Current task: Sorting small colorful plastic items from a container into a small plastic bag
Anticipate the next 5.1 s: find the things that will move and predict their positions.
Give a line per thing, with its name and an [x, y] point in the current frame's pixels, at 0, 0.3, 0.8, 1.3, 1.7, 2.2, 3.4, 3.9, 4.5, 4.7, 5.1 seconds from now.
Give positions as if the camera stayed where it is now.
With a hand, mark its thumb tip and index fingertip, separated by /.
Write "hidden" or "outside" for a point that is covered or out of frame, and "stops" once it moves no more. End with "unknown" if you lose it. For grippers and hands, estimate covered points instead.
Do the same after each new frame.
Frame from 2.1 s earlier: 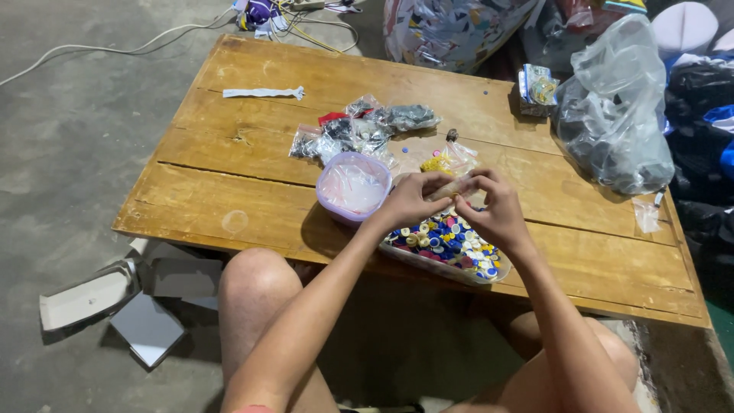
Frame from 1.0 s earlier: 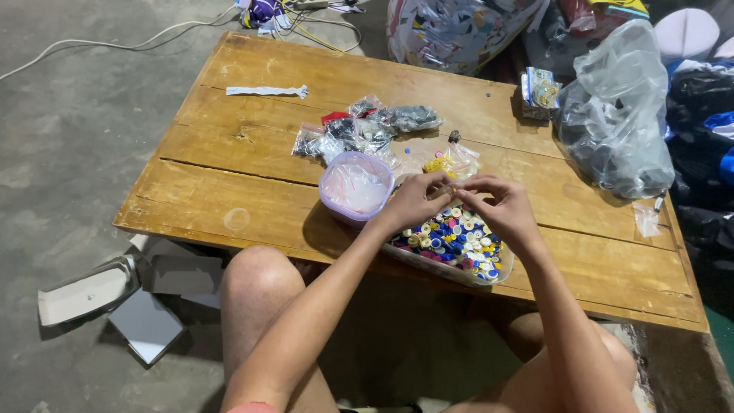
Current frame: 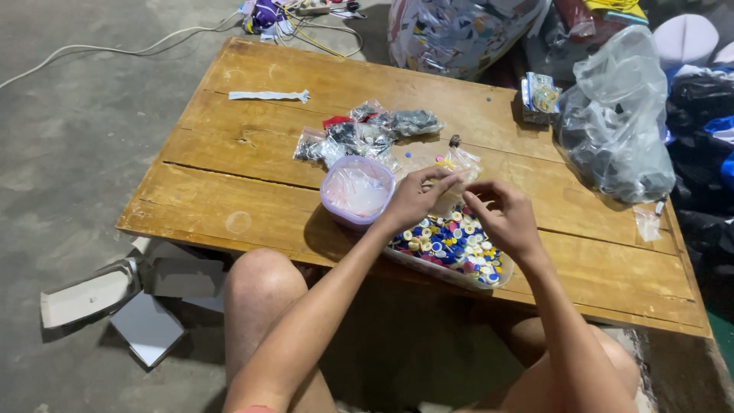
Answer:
small clear bag with yellow buttons: [448, 193] [452, 190] [454, 190] [455, 185] [454, 185] [457, 179] [446, 163] [456, 166] stops
left hand: [454, 178]/[460, 178] [460, 177]/[459, 160] [460, 171]/[461, 165] [456, 164]/[456, 159] [451, 164]/[456, 160] [452, 157]/[449, 153] [407, 187]/[390, 176] [384, 194]/[377, 192] [412, 158]/[417, 154] [436, 157]/[429, 152] [432, 145]/[427, 144]
right hand: [461, 196]/[464, 187] [468, 177]/[472, 176] [472, 170]/[473, 170] [470, 169]/[471, 168] [472, 168]/[472, 169] [473, 165]/[471, 165] [460, 161]/[461, 160] [456, 169]/[459, 167] [423, 179]/[423, 174] [423, 185]/[423, 181] [429, 186]/[426, 186]

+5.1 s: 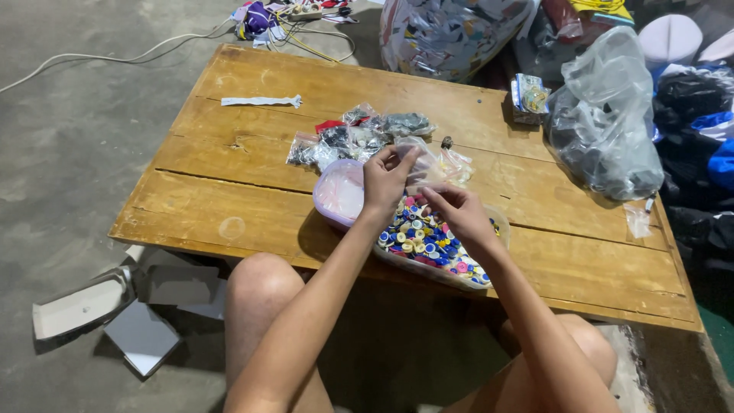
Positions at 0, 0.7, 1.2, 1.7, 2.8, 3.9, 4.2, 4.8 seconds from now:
small clear bag for blue buttons: [421, 165] [433, 172] [436, 173] [443, 173] [437, 179] [432, 195] [426, 188] [420, 180]
left hand: [423, 148]/[418, 147] [424, 145]/[417, 140] [412, 145]/[413, 150] [408, 141]/[413, 141] [437, 184]/[440, 167] [439, 210]/[434, 190] [439, 202]/[432, 190] [436, 181]/[418, 174]
right hand: [421, 189]/[418, 189] [441, 192]/[434, 198] [452, 193]/[447, 205] [467, 180]/[461, 198] [446, 181]/[445, 195] [432, 186]/[427, 192] [441, 177]/[437, 177] [424, 216]/[421, 213]

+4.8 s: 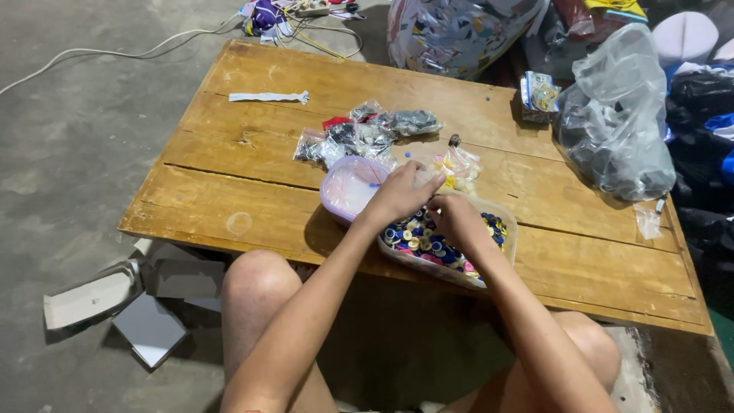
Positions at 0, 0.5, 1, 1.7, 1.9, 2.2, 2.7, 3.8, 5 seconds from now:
small clear bag for blue buttons: [428, 177] [421, 172] [427, 174] [431, 178] [430, 171] [438, 180] [436, 181] [432, 183] [441, 186]
left hand: [444, 178]/[425, 171] [443, 177]/[427, 166] [447, 171]/[430, 168] [451, 182]/[444, 175] [445, 168]/[441, 167] [453, 181]/[443, 179] [452, 188]/[435, 168] [447, 194]/[433, 168] [454, 203]/[456, 165]
right hand: [431, 213]/[428, 210] [432, 230]/[423, 222] [424, 237]/[421, 227] [438, 227]/[438, 223] [449, 224]/[448, 219] [452, 188]/[454, 181] [462, 203]/[464, 200] [449, 221]/[446, 214] [454, 183]/[460, 175]

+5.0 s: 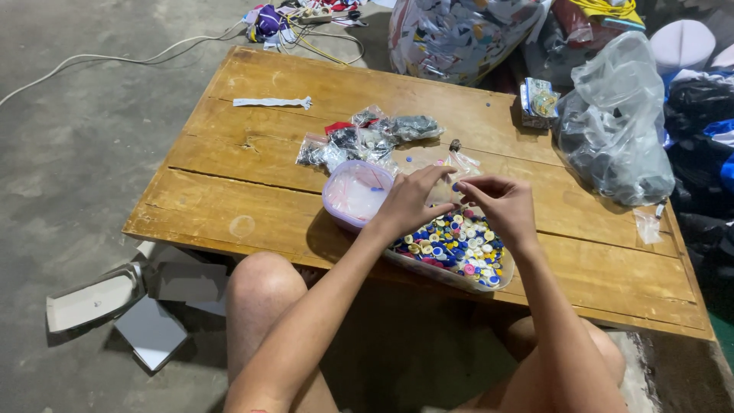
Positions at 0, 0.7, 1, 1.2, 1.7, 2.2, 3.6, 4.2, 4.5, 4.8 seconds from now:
small clear bag for blue buttons: [442, 189] [421, 169] [422, 165] [423, 166] [425, 170] [419, 165] [442, 183] stops
left hand: [455, 207]/[457, 169] [435, 154]/[434, 159] [425, 147]/[433, 164] [427, 150]/[432, 165] [432, 156]/[435, 169] [436, 158]/[428, 153] [453, 199]/[453, 163] [456, 204]/[453, 168] [459, 205]/[454, 173] [463, 201]/[454, 170]
right hand: [455, 186]/[460, 178] [418, 233]/[414, 218] [406, 241]/[402, 231] [403, 236]/[401, 230] [401, 234]/[405, 233] [410, 210]/[411, 203] [454, 180]/[459, 175] [460, 181]/[460, 174] [462, 180]/[462, 175] [466, 178]/[468, 176]

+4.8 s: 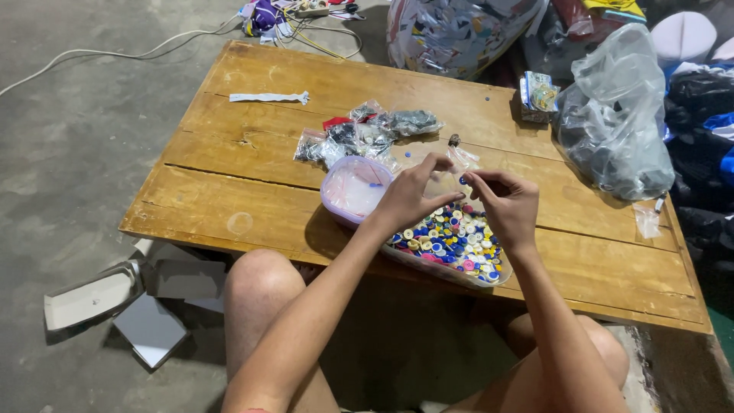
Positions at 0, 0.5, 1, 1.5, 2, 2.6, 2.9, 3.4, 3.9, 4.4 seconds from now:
small clear bag for blue buttons: [443, 181] [432, 167] [429, 167] [430, 169] [429, 170] [440, 174] [443, 180] [443, 186] [437, 177] [417, 172]
blue plastic button: hidden hidden hidden hidden hidden [470, 177] [467, 177] [452, 188] [425, 189] hidden
left hand: [462, 196]/[453, 166] [455, 169]/[443, 157] [450, 166]/[439, 156] [451, 167]/[441, 158] [449, 165]/[440, 158] [460, 181]/[451, 160] [463, 195]/[458, 160] [453, 204]/[462, 170] [459, 184]/[451, 163] [414, 138]/[425, 157]
right hand: [466, 173]/[467, 172] [469, 216]/[466, 210] [443, 245]/[442, 242] [441, 248]/[441, 239] [441, 245]/[444, 240] [472, 184]/[466, 175] [470, 185]/[467, 176] [455, 197]/[458, 180] [468, 180]/[469, 171] [455, 226]/[454, 219]

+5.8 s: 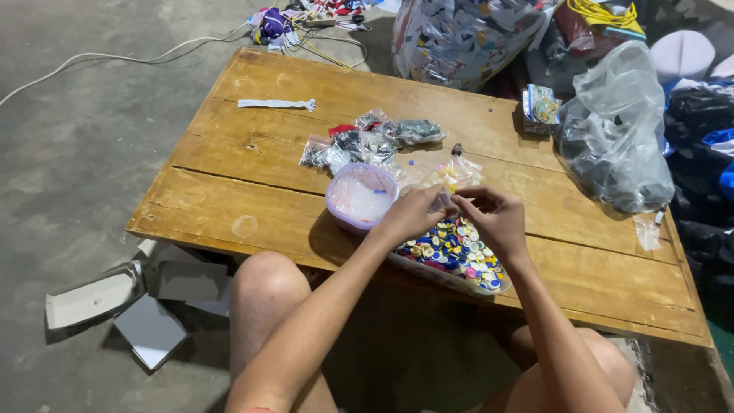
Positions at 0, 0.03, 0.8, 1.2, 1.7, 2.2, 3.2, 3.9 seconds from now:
small clear bag for blue buttons: [440, 201] [440, 201] [446, 194] [427, 169] stops
left hand: [447, 214]/[444, 201] [446, 213]/[444, 200] [451, 215]/[450, 187] [450, 178]/[428, 155] [434, 156]/[436, 155] [430, 148]/[438, 160] stops
right hand: [450, 197]/[453, 188] [450, 197]/[454, 188] [449, 186]/[451, 190] [431, 228]/[449, 206] [434, 235]/[437, 220] [436, 242]/[427, 232] [413, 249]/[414, 245] [413, 243]/[413, 237]

